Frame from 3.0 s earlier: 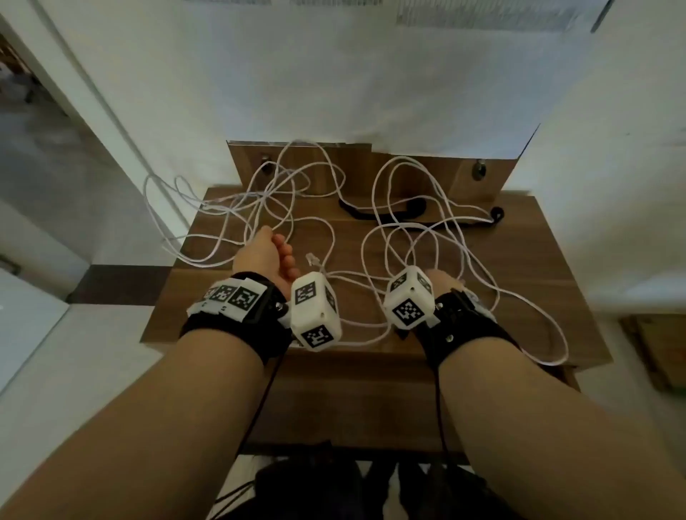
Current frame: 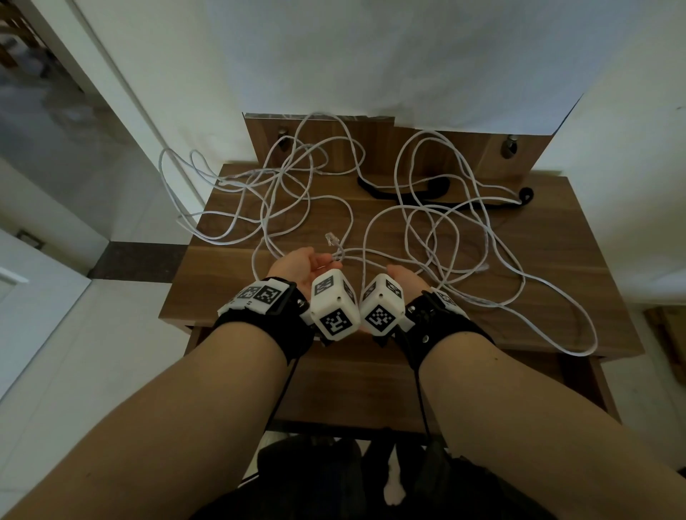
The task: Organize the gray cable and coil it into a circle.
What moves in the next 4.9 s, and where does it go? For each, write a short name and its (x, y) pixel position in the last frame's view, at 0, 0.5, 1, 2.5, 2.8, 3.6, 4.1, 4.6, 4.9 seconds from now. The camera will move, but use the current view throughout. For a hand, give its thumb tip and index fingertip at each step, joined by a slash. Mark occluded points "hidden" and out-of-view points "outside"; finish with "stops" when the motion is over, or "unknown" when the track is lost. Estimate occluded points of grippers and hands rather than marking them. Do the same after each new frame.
gray cable: (445, 231) (440, 207) (436, 183) (448, 216) (452, 197) (427, 217) (413, 205) (401, 199) (406, 203)
left hand: (312, 254)/(330, 263) (319, 259)/(339, 271) (328, 191)/(344, 199) (359, 95)/(358, 103) (404, 168)/(416, 156) (437, 177)/(446, 173) (421, 132)/(423, 114) (404, 87)/(404, 110) (389, 97)/(367, 128)

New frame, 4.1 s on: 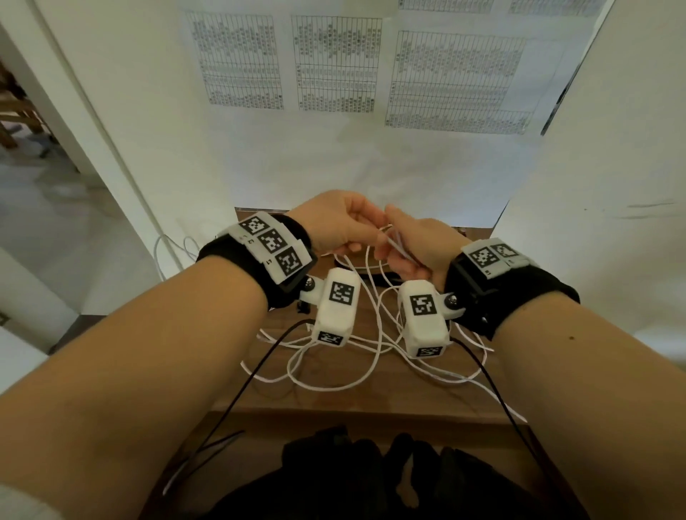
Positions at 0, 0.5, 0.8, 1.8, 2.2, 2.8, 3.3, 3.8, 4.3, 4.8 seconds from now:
gray cable: (378, 295) (367, 291) (372, 293) (381, 284) (392, 249) (393, 244) (377, 268) (381, 254) (383, 255) (380, 273)
left hand: (381, 240)/(382, 227) (367, 209)/(367, 224) (356, 213)/(340, 235) (372, 223)/(368, 246) (375, 226)/(379, 230) (365, 190)/(373, 207) (369, 211)/(367, 225) (373, 225)/(366, 237) (366, 208)/(375, 226) (370, 231)/(362, 252)
right hand: (381, 208)/(378, 256) (373, 198)/(386, 236) (371, 213)/(368, 238) (397, 205)/(396, 230) (448, 176)/(437, 199) (441, 190)/(424, 214) (404, 197)/(395, 221) (437, 186)/(422, 205) (425, 201)/(412, 220) (384, 215)/(382, 217)

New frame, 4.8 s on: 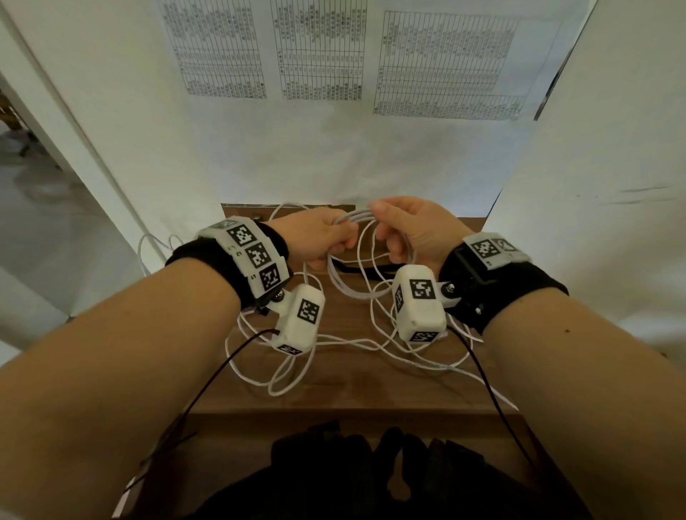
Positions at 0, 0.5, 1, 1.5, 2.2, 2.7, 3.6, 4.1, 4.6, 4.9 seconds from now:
gray cable: (370, 268) (371, 263) (366, 269) (397, 218) (387, 256) (368, 264) (378, 237) (398, 220) (435, 200) (450, 191)
left hand: (358, 224)/(351, 247) (347, 207)/(357, 228) (357, 202)/(364, 226) (374, 270)/(384, 272) (385, 249)/(380, 248) (362, 208)/(365, 221) (342, 197)/(358, 234) (362, 262)/(375, 262) (387, 306)/(391, 296) (387, 309)/(392, 290)
right hand: (372, 208)/(371, 210) (393, 203)/(403, 212) (378, 195)/(382, 223) (435, 162)/(440, 169) (372, 231)/(374, 243) (387, 199)/(401, 235) (411, 174)/(417, 200) (454, 169)/(457, 190) (507, 167)/(497, 173) (504, 149)/(490, 160)

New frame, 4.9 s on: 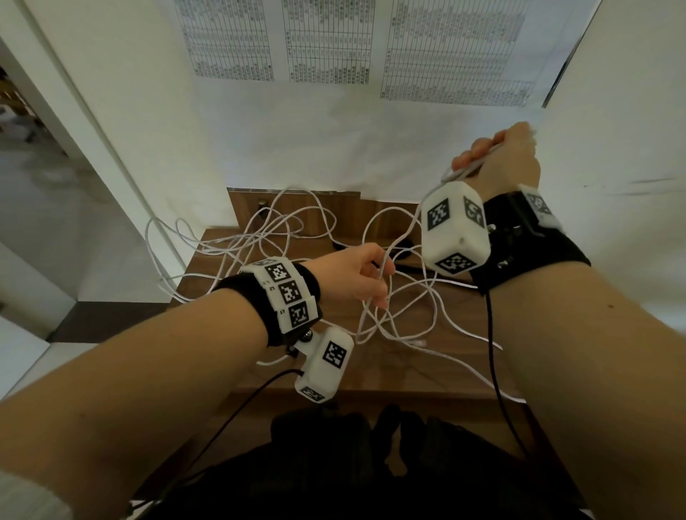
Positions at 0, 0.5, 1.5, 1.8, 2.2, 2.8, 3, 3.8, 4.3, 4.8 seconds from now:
gray cable: (456, 175) (409, 164) (381, 231) (403, 195) (442, 119) (459, 113) (449, 131) (373, 356) (387, 236) (412, 172)
left hand: (390, 292)/(396, 274) (393, 232)/(408, 233) (349, 203)/(362, 211) (355, 221)/(367, 220) (374, 245)/(377, 248) (398, 228)/(415, 221) (413, 243)/(425, 252) (399, 232)/(405, 230) (362, 205)/(364, 208) (363, 200)/(364, 206)
right hand: (511, 134)/(497, 144) (391, 177)/(399, 197) (414, 163)/(425, 203) (456, 129)/(456, 167) (526, 62)/(509, 103) (544, 62)/(514, 103) (507, 78)/(479, 123) (380, 181)/(387, 218) (384, 200)/(402, 229) (451, 113)/(452, 148)

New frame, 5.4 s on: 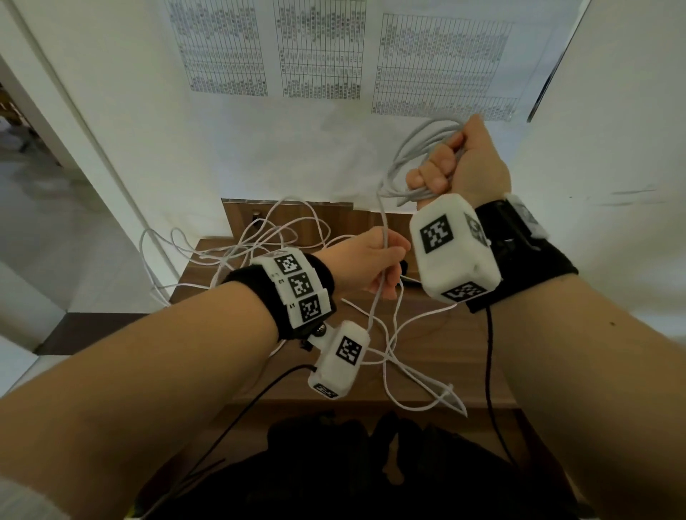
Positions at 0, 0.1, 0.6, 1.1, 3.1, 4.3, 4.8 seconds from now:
gray cable: (418, 163) (420, 164) (423, 157) (404, 184) hidden (412, 166) (429, 166)
left hand: (405, 257)/(410, 256) (404, 274)/(407, 282) (401, 259)/(415, 255) (394, 253)/(395, 254) unknown
right hand: (469, 118)/(455, 146) (472, 120)/(458, 146) (392, 167)/(391, 181) (377, 206)/(392, 222) unknown

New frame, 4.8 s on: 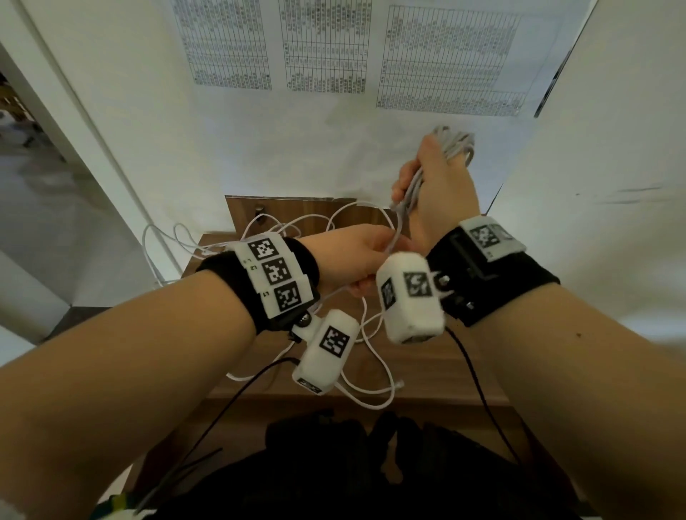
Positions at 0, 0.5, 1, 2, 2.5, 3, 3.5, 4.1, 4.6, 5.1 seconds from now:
gray cable: (434, 161) (384, 194) (358, 263) (365, 225) (355, 251) (391, 230) (449, 222) (487, 282) (507, 291) (429, 199)
left hand: (400, 268)/(411, 272) (400, 260)/(388, 270) (367, 229)/(358, 220) (337, 187)/(357, 214) (362, 209)/(362, 223) (381, 229)/(375, 221) (435, 200)/(433, 210) (506, 258)/(502, 245) (506, 286)/(491, 275) (423, 200)/(406, 194)
right hand: (429, 142)/(414, 169) (365, 202)/(369, 230) (352, 228)/(375, 257) (397, 172)/(401, 208) (366, 243)/(365, 231) (408, 202)/(417, 204) (462, 220)/(466, 216) (499, 264)/(495, 254) (531, 286)/(536, 282) (457, 188)/(464, 186)

